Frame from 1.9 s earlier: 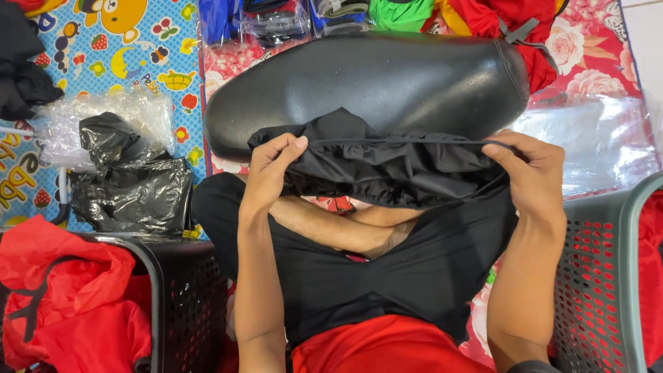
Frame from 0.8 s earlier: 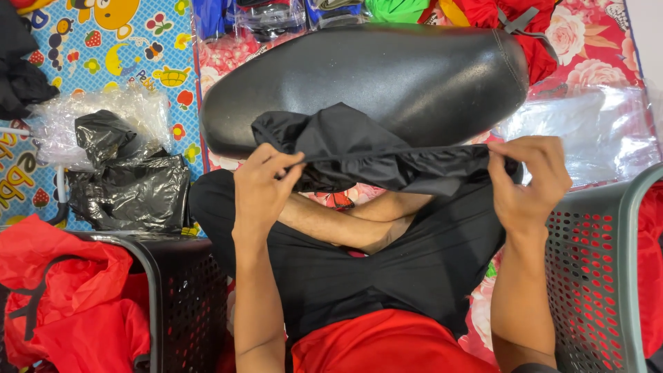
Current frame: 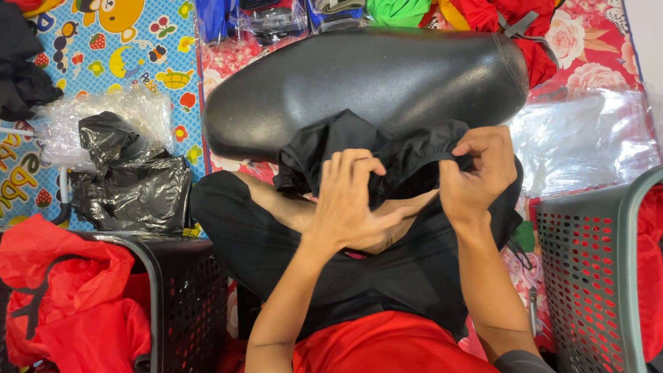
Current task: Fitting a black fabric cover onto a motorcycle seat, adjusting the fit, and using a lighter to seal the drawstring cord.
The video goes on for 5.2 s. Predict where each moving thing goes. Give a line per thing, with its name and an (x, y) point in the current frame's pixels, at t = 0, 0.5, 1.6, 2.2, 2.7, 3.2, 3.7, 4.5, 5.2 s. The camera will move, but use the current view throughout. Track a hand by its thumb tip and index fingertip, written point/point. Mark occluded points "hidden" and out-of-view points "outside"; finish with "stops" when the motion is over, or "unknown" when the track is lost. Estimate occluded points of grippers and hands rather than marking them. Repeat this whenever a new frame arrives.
black fabric seat cover: (378, 155) (380, 157) (380, 181) (364, 140) (407, 158) (458, 142) (409, 146) (349, 115) (350, 89)
left hand: (411, 204)/(380, 173) (320, 152)/(323, 148) (323, 179)/(322, 182) (270, 168)/(273, 184) (441, 263)/(445, 257) (345, 193)/(360, 196) (199, 197)/(215, 174) (178, 122)/(193, 116) (182, 117)/(189, 118)
right hand: (456, 132)/(458, 155) (442, 146)/(447, 167) (450, 158)/(445, 160) (471, 144)/(466, 162) (431, 194)/(431, 180) (616, 171)/(596, 142) (595, 152)/(572, 140) (563, 74)/(556, 77) (553, 11)/(546, 11)

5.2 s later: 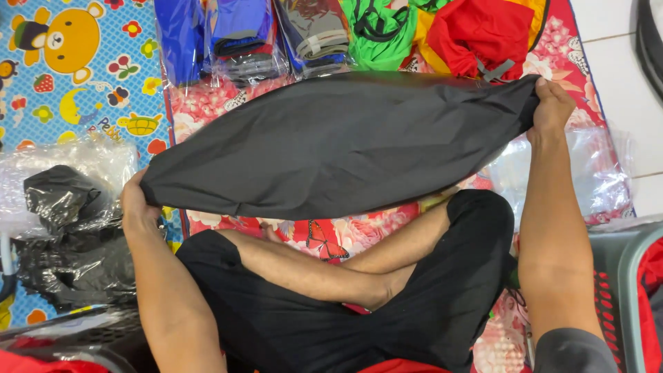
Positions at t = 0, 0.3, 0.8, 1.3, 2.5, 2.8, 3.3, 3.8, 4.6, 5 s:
black fabric seat cover: (342, 145) (329, 146) (340, 150) (339, 148) (337, 156) (335, 156) (335, 164) (341, 165) (334, 156) (333, 157)
left hand: (142, 169)/(150, 168) (134, 165)/(144, 157) (156, 183)/(152, 190) (158, 183)/(159, 185) (158, 175)/(159, 174) (161, 175)/(161, 174) (165, 175)/(164, 178) (163, 178)/(163, 178) stops
right hand: (543, 81)/(536, 78) (533, 64)/(527, 62) (512, 121)/(512, 130) (506, 121)/(504, 124) (496, 95)/(495, 99) (498, 97)/(512, 118) (499, 111)/(500, 118) (516, 128)/(512, 127) (489, 103)/(491, 96) (505, 130)/(502, 127)

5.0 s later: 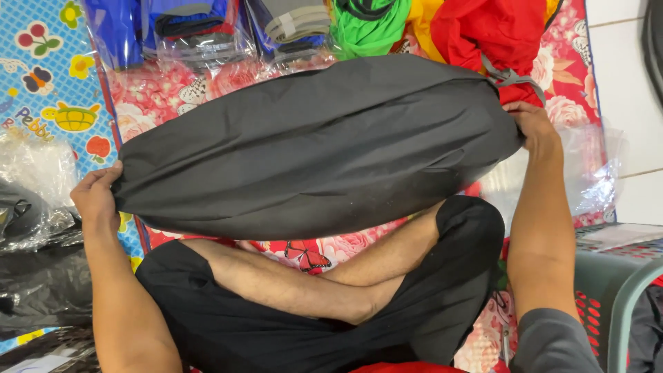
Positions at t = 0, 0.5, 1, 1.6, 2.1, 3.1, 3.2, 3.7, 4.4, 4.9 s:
black fabric seat cover: (321, 140) (322, 140) (287, 98) (316, 111) (346, 181) (326, 150) (321, 148) (329, 145) (323, 140) (323, 142)
red fabric cover with gray trim: (492, 39) (492, 17) (514, 38) stops
left hand: (114, 165)/(114, 169) (111, 170)/(114, 168) (110, 179)/(116, 175) (98, 167)/(109, 161) (146, 187)/(155, 194) (118, 165)/(118, 170) (119, 164)/(116, 170) (117, 163)/(114, 170) (118, 170)/(112, 177) (117, 172)/(113, 178)
right hand: (507, 111)/(504, 107) (505, 74)/(503, 38) unknown

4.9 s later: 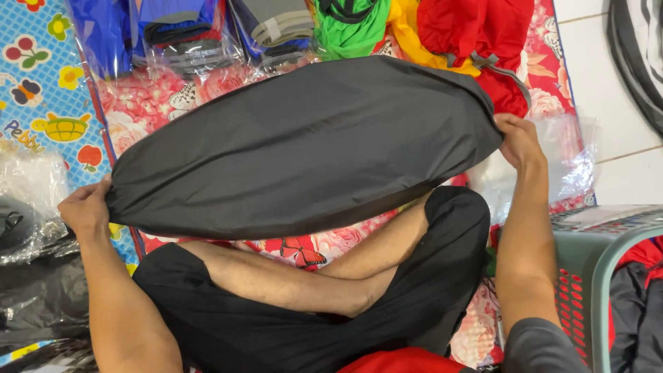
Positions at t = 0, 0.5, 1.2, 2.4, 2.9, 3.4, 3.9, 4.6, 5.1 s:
left hand: (106, 179)/(102, 185) (106, 179)/(101, 186) (105, 182)/(104, 188) (107, 183)/(107, 189) (107, 184)/(107, 191) (109, 185)/(109, 192) (111, 180)/(109, 187) (108, 177)/(107, 183) (115, 187)/(124, 190)
right hand: (498, 122)/(492, 119) (491, 98)/(484, 96) (496, 95)/(491, 101) (477, 92)/(484, 94) (480, 102)/(486, 111) (486, 111)/(490, 120) (498, 121)/(490, 130) (491, 164)/(495, 161) (495, 159)/(492, 150)

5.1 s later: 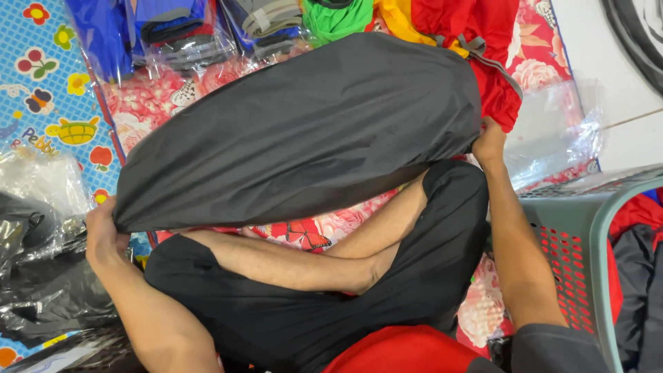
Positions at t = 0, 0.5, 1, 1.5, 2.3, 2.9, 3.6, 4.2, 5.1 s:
black fabric seat cover: (306, 130) (301, 132) (301, 125) (281, 119) (278, 113) (292, 124) (297, 126) (294, 102) (211, 117)
left hand: (113, 197)/(122, 200) (120, 198)/(130, 201) (118, 197)/(130, 198) (76, 186)/(85, 181) (82, 183)/(86, 177) (111, 179)/(111, 175) (113, 166)/(117, 168) (104, 176)/(109, 178) (92, 210)/(115, 192)
right hand: (482, 132)/(477, 124) (467, 138)/(459, 137) (466, 143)/(472, 140) (320, 185)/(311, 180) (279, 151)/(280, 158) (285, 222)/(291, 215) (271, 226)/(274, 219) (247, 195)/(235, 199) (78, 179)/(77, 177)

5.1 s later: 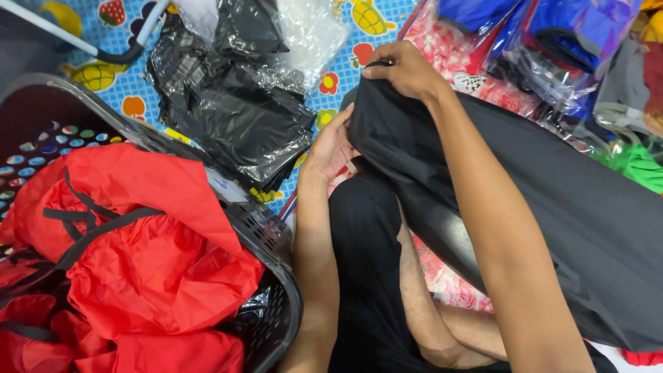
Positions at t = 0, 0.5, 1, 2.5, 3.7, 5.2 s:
black fabric seat cover: (534, 186) (528, 192) (530, 187) (479, 174) (571, 278) (570, 281)
black motorcycle seat: (528, 202) (528, 202) (531, 199) (501, 191) (571, 229) (552, 238)
left hand: (351, 109)/(372, 114) (341, 113)/(339, 123) (336, 112)/(335, 122) (347, 92)/(379, 91) (435, 156)/(431, 109) (423, 120)/(422, 121)
right hand: (368, 76)/(368, 72) (369, 83)/(371, 81) (367, 75)/(369, 72) (405, 54)/(403, 50) (458, 101)/(456, 96) (479, 99)/(477, 100)

